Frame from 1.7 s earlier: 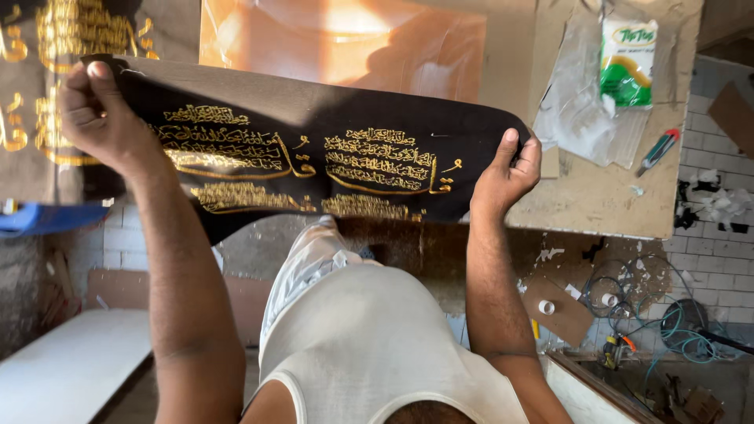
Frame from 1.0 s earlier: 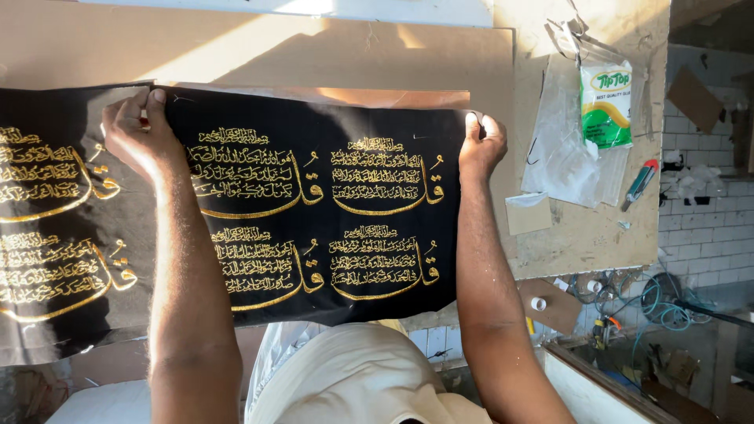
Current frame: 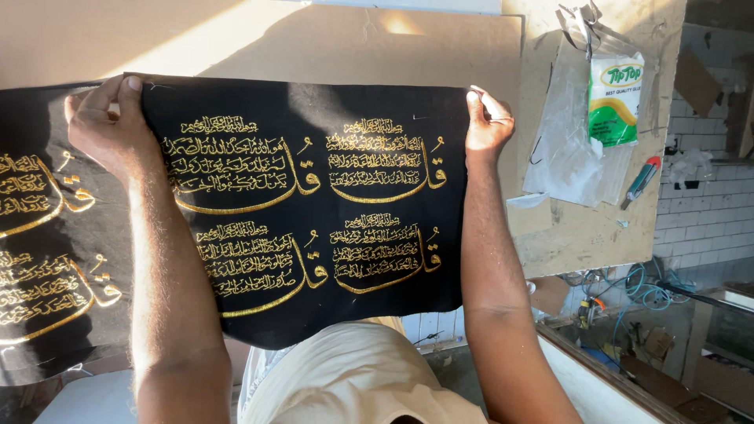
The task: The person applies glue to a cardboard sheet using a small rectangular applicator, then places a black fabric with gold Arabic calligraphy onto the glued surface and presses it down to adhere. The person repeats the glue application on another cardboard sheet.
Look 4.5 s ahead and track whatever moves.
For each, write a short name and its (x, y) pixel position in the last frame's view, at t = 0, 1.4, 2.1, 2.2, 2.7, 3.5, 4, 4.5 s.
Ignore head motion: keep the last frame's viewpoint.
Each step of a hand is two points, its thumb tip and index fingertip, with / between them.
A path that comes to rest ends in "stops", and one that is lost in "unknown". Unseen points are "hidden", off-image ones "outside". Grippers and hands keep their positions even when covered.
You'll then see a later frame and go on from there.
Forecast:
left hand: (132, 83)/(123, 76) (188, 304)/(156, 292) (169, 323)/(159, 315) (168, 326)/(160, 319) (168, 327)/(161, 320) (169, 335)/(164, 326) (181, 170)/(99, 159) (138, 113)/(124, 124)
right hand: (471, 89)/(475, 82) (463, 271)/(473, 257) (476, 265)/(472, 267) (464, 273)/(470, 270) (470, 268)/(467, 270) (465, 272)/(468, 275) (460, 162)/(497, 155) (475, 95)/(484, 110)

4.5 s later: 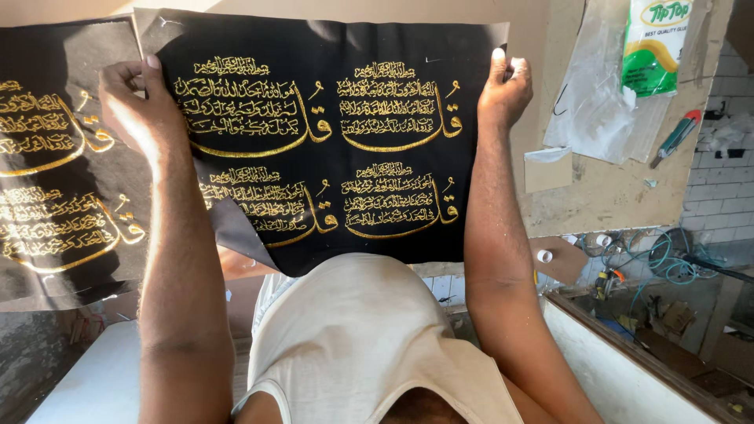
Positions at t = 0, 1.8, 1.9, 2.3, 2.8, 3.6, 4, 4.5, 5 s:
left hand: (148, 51)/(135, 62) (138, 7)/(134, 19) (139, 8)/(135, 19) (140, 10)/(133, 19) (190, 128)/(180, 128) (242, 263)/(241, 253) (238, 278)/(230, 276) (205, 273)/(212, 274) (217, 283)/(195, 282)
right hand: (499, 32)/(507, 50) (464, 32)/(492, 14) (317, 67)/(350, 5) (396, 84)/(454, 35) (467, 125)/(500, 106) (477, 232)/(482, 227) (488, 233)/(486, 235) (483, 233)/(483, 235) (481, 230)/(490, 234)

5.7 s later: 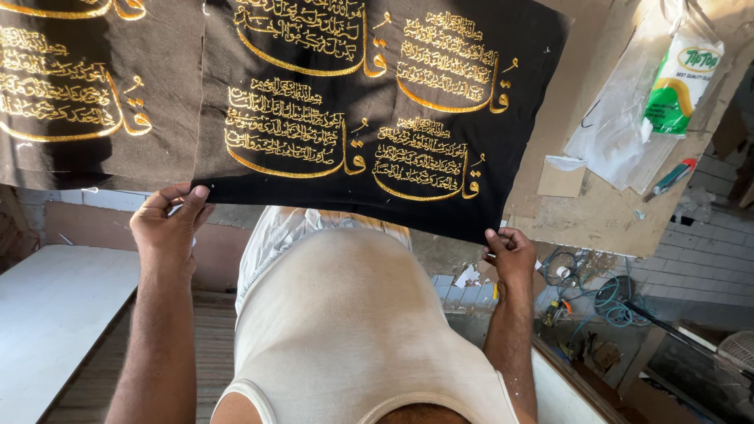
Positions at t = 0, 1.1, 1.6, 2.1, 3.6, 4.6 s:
left hand: (202, 191)/(195, 189) (200, 177)/(181, 158) (196, 137)/(194, 135) (233, 28)/outside (323, 38)/outside (310, 130)/(241, 58)
right hand: (489, 231)/(494, 231) (506, 211)/(502, 212) (510, 176)/(508, 176) (559, 98)/(544, 115) (478, 86)/(528, 55) (459, 160)/(515, 131)

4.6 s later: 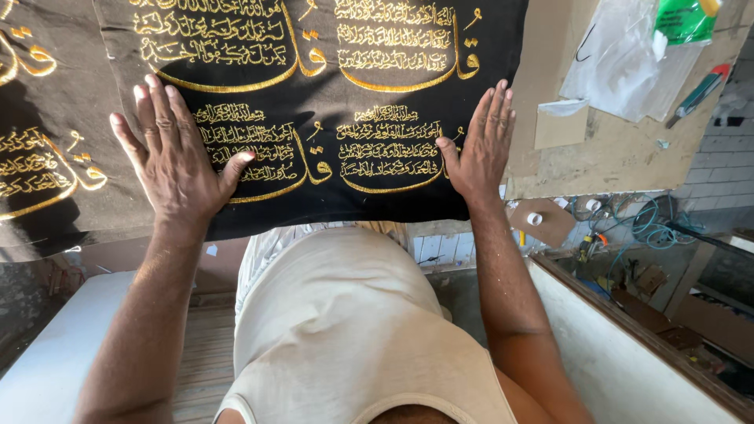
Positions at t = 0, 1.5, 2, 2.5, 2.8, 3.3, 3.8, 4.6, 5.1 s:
black fabric with gold Arabic calligraphy: (328, 100) (328, 100) (328, 100) (313, 120) (309, 128) (311, 134) (310, 123) (305, 126) (299, 131)
left hand: (254, 153)/(165, 90) (455, 218)/(455, 174) (449, 217)/(438, 192) (329, 221)/(333, 218) (334, 233)/(348, 236) (336, 239)/(342, 253) (337, 229)/(342, 232) (180, 256)/(204, 241) (176, 254)/(202, 241)

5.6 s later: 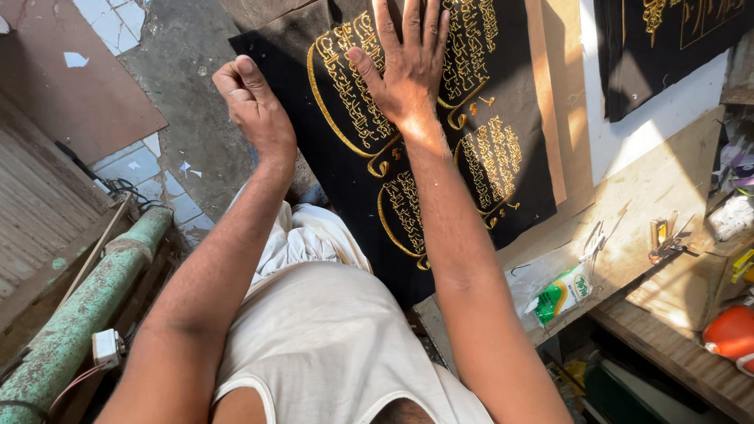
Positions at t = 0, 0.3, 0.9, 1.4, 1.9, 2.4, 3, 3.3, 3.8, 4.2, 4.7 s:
black fabric with gold Arabic calligraphy: (422, 137) (417, 137) (418, 136) (419, 131) (431, 144) (433, 150) (417, 142) (415, 137) (423, 147) (433, 145) (433, 145)
left hand: (246, 60)/(253, 73) (244, 35)/(244, 57) (226, 27)/(245, 47) (221, 26)/(251, 35) (225, 21)/(254, 24) (355, 187)/(345, 169) (353, 231)/(352, 225) (351, 230)/(354, 222) (360, 259)/(338, 266) (395, 246)/(411, 187) (413, 126)/(424, 46)
right hand: (351, 50)/outside (352, 55)/outside (354, 54)/outside (230, 129)/(253, 36) (410, 198)/(462, 186) (426, 237)/(474, 230) (439, 197)/(482, 167) (394, 244)/(423, 198) (396, 299)/(428, 264) (387, 302)/(422, 258) (409, 223)/(442, 187)

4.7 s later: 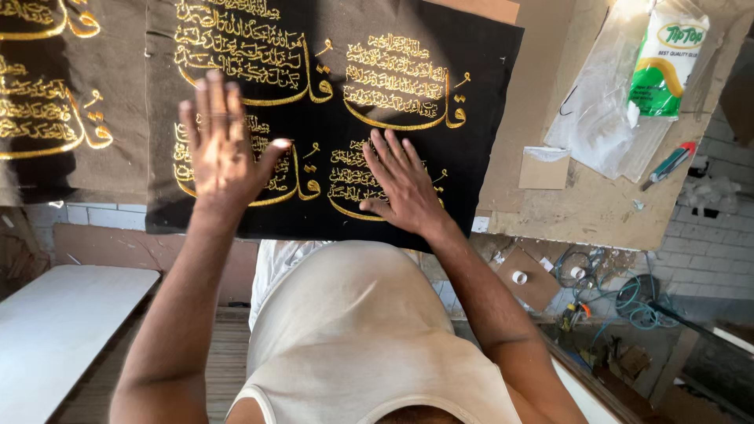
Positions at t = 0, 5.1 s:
black fabric with gold Arabic calligraphy: (330, 124) (355, 69)
left hand: (286, 141)/(226, 86) outside

